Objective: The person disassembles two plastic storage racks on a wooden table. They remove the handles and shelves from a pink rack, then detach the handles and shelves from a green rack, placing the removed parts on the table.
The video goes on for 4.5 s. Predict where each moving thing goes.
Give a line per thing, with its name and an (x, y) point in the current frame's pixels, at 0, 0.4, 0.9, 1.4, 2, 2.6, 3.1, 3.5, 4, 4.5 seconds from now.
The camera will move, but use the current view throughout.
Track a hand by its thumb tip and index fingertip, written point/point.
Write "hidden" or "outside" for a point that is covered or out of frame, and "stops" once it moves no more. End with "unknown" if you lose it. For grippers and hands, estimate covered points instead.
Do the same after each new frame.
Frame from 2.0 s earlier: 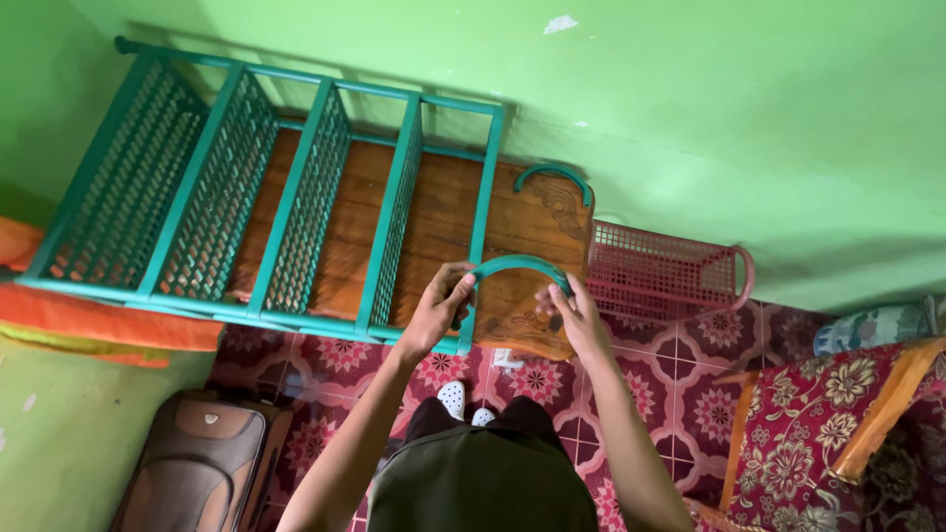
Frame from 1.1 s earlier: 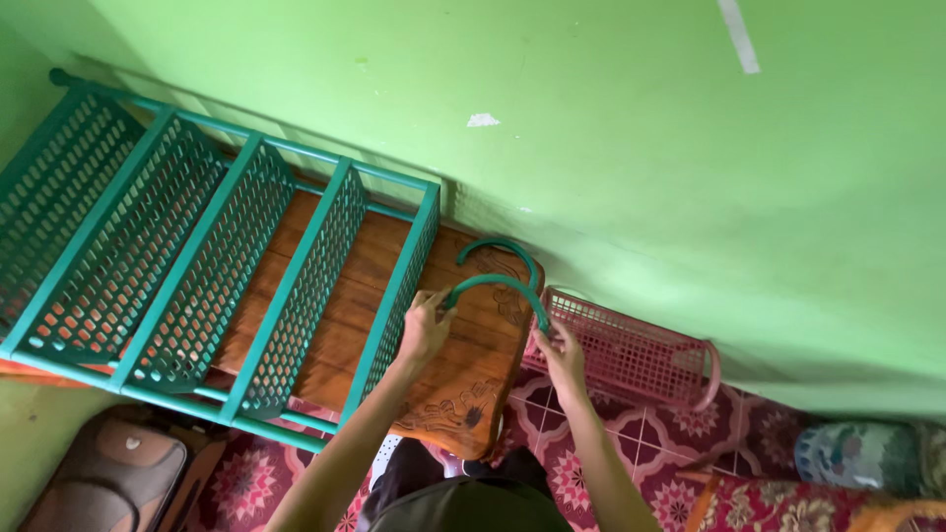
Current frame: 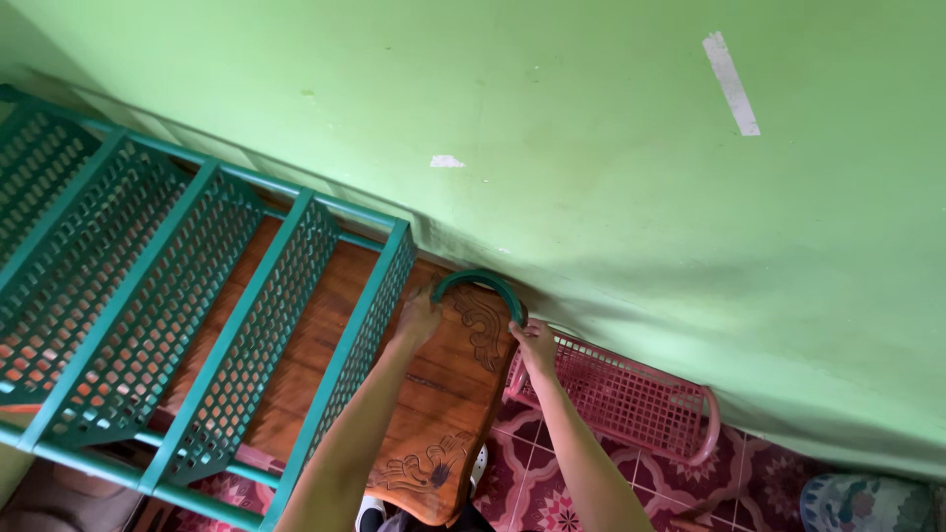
green curved handle: (483, 278) (468, 291) stops
green plastic storage rack: (166, 313) (166, 313) (166, 313) (166, 313) (153, 288) (105, 271) (115, 279) (121, 274) (101, 270) (89, 285)
green perforated shelf: (355, 366) (355, 366) (355, 366) (355, 366) (363, 324) (328, 312) (341, 329) (345, 329) (337, 317) (332, 327)
left hand: (441, 306)/(431, 278) (418, 305)/(408, 318) (336, 412)/(322, 388) (300, 485)/(286, 450) (301, 457)/(289, 428) (279, 452)/(263, 423) (297, 467)/(300, 434) (300, 462)/(308, 433) (297, 467)/(290, 432) (258, 477)/(249, 454)
right hand: (510, 323)/(524, 322) (479, 320)/(483, 327) (380, 367)/(392, 357) (340, 390)/(383, 341) (346, 367)/(385, 325) (292, 420)/(309, 375) (298, 464)/(305, 426) (294, 467)/(302, 424) (298, 462)/(304, 429) (288, 465)/(310, 417)

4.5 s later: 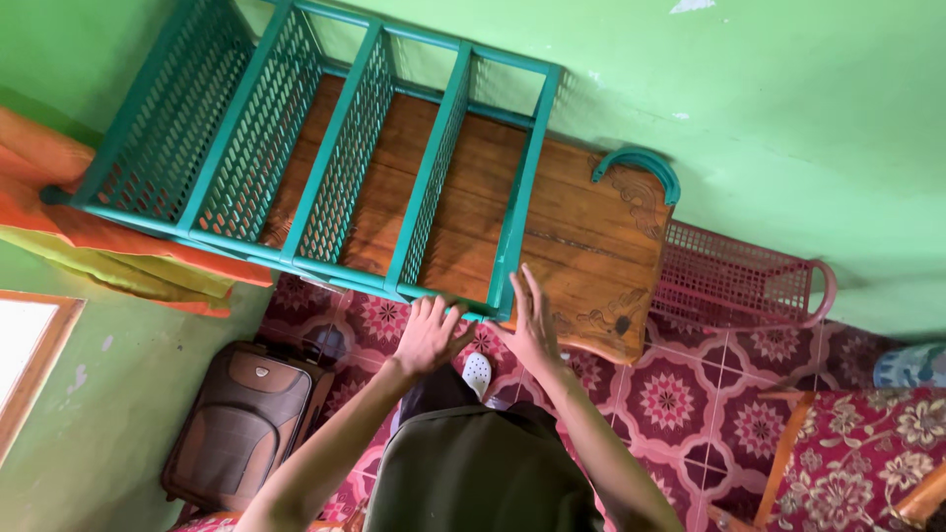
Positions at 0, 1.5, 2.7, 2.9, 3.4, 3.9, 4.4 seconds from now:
green plastic storage rack: (318, 155) (320, 183) (415, 242) (459, 265) (544, 287) (538, 295) (617, 282)
green perforated shelf: (523, 192) (537, 231) (690, 312) (723, 320) (808, 345) (804, 348) (895, 339)
left hand: (473, 329)/(463, 310) (474, 361)/(446, 340) (663, 417)/(599, 384) (719, 431)/(652, 396) (808, 472)/(743, 417) (769, 458)/(716, 434) (852, 441)/(790, 403)
right hand: (485, 324)/(514, 274) (512, 321)/(524, 317) (744, 280)/(754, 267) (786, 294)/(789, 278) (902, 330)/(916, 295) (886, 349)/(898, 319) (894, 406)/(931, 341)

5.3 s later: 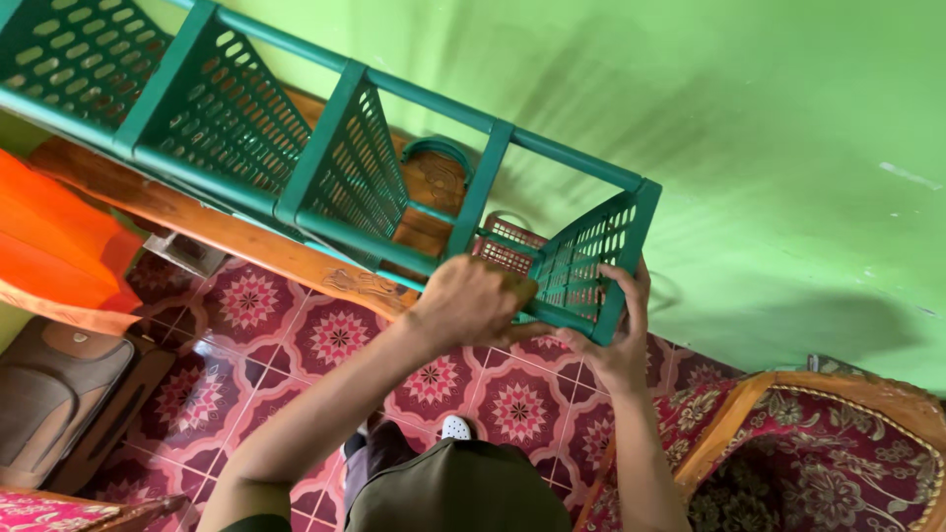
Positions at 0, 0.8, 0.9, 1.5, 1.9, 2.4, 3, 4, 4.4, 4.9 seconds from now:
green plastic storage rack: (318, 160) (249, 122) (244, 119) (212, 87) (213, 77) (216, 77) (217, 70) (211, 91) (236, 114) (276, 107)
green perforated shelf: (591, 266) (489, 245) (486, 243) (471, 215) (462, 219) (450, 229) (455, 239) (461, 235) (481, 250) (510, 268)
left hand: (548, 342)/(497, 304) (443, 280)/(391, 229) (435, 278)/(378, 229) (435, 266)/(440, 224) (432, 260)/(434, 219) (415, 280)/(411, 219) (491, 162)/(511, 110) (404, 129)/(393, 84) (336, 258)/(309, 220) (341, 254)/(338, 234)
right hand: (561, 335)/(600, 270) (460, 274)/(507, 216) (453, 279)/(500, 216) (420, 258)/(458, 209) (427, 261)/(450, 208) (421, 274)/(442, 235) (499, 173)/(531, 143) (521, 199)/(519, 172) (417, 312)/(451, 278) (412, 327)/(422, 320)

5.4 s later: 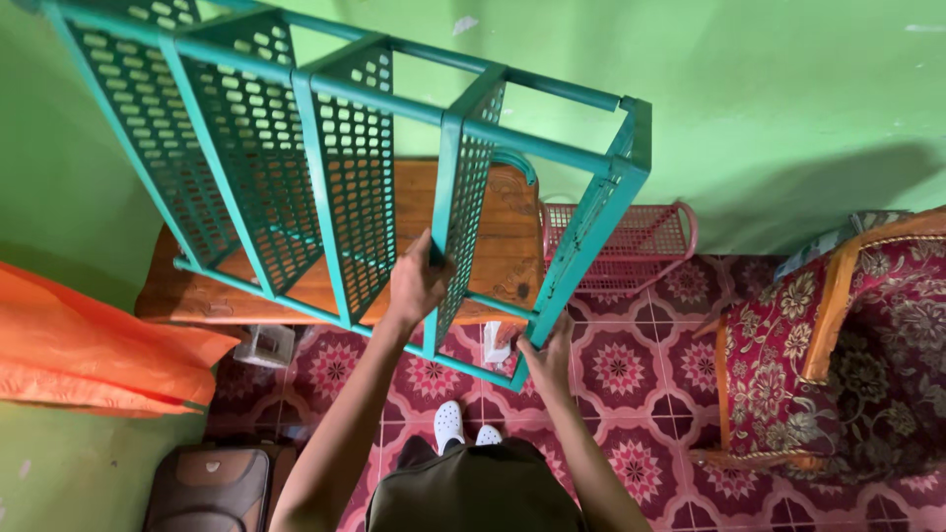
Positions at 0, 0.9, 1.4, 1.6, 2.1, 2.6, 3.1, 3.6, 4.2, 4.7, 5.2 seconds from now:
green plastic storage rack: (343, 185) (344, 233) (336, 230) (328, 229) (306, 230) (308, 235) (304, 241) (309, 244) (301, 258) (313, 241) (327, 241)
green perforated shelf: (587, 244) (560, 319) (547, 325) (536, 317) (495, 299) (497, 294) (488, 289) (492, 277) (493, 278) (500, 276) (508, 283)
left hand: (450, 263)/(438, 246) (448, 297)/(443, 268) (450, 284)/(442, 266) (445, 267)/(437, 252) (423, 242)/(424, 228) (437, 339)/(437, 299) (450, 418)/(446, 398) (454, 415)/(444, 391) (457, 409)/(441, 384) (417, 389)/(390, 366) (404, 360)/(398, 363)
right hand: (522, 338)/(545, 309) (502, 387)/(519, 370) (498, 385)/(514, 371) (496, 369)/(511, 360) (474, 327)/(477, 326) (474, 332)/(482, 325) (447, 432)/(453, 379) (448, 412)/(456, 379) (456, 399)/(460, 378) (452, 390)/(502, 354) (474, 392)/(475, 391)

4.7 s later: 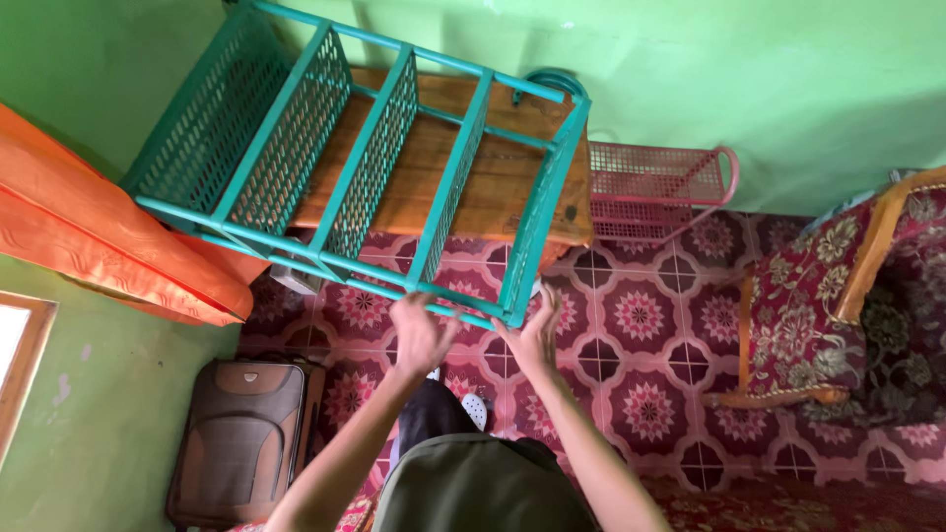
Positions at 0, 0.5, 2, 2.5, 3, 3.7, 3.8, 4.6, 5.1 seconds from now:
green plastic storage rack: (362, 170) (370, 178) (429, 139) (424, 146) (426, 124) (387, 74) (374, 70) (350, 56) (333, 60)
green perforated shelf: (542, 210) (544, 223) (657, 216) (653, 231) (651, 235) (620, 165) (608, 155) (591, 110) (589, 92)
left hand: (460, 316)/(435, 293) (443, 295)/(436, 299) (534, 203)/(509, 214) (536, 257)/(521, 203) (504, 248)/(495, 223) (496, 144)/(490, 110) (489, 126)/(481, 92) (592, 118)/(593, 82) (580, 117)/(571, 87)
right hand: (492, 320)/(543, 284) (509, 328)/(510, 328) (604, 296)/(646, 265) (626, 294)/(671, 253) (646, 266)/(704, 242) (603, 189)/(643, 166) (598, 171)/(634, 148) (575, 126)/(604, 88) (561, 132)/(578, 89)

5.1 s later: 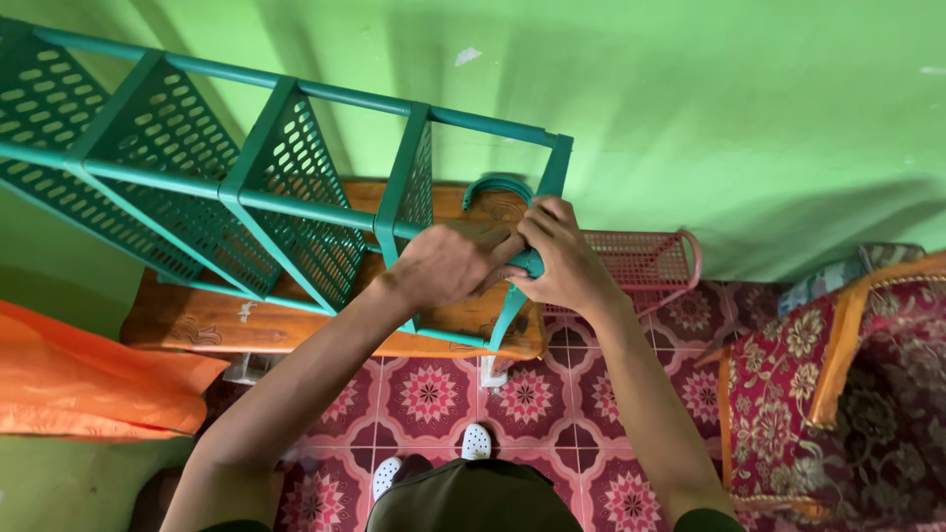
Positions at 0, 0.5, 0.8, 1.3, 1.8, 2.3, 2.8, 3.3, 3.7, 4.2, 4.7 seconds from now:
green plastic storage rack: (281, 199) (288, 197) (285, 195) (268, 199) (251, 185) (240, 171) (227, 167) stops
green perforated shelf: (532, 239) (532, 240) (535, 241) (544, 251) (552, 249) (536, 251) (516, 262) (528, 264) (534, 275) (520, 329) (514, 323)
left hand: (519, 275)/(511, 243) (528, 286)/(512, 239) (530, 282)/(515, 248) (516, 282)/(476, 246) (492, 251)/(468, 215) (467, 205)/(441, 195) (479, 261)/(446, 207) (478, 293)/(477, 275) (484, 280)/(493, 270) (498, 338)/(493, 322) (481, 352)/(468, 322)
right hand: (507, 274)/(520, 239) (505, 282)/(521, 230) (514, 283)/(523, 234) (526, 272)/(549, 251) (547, 276)/(568, 262) (529, 270)/(545, 257) (512, 250)/(534, 242) (539, 217)/(610, 156) (574, 306)/(573, 297) (559, 325)/(555, 332) (545, 329)/(555, 316)

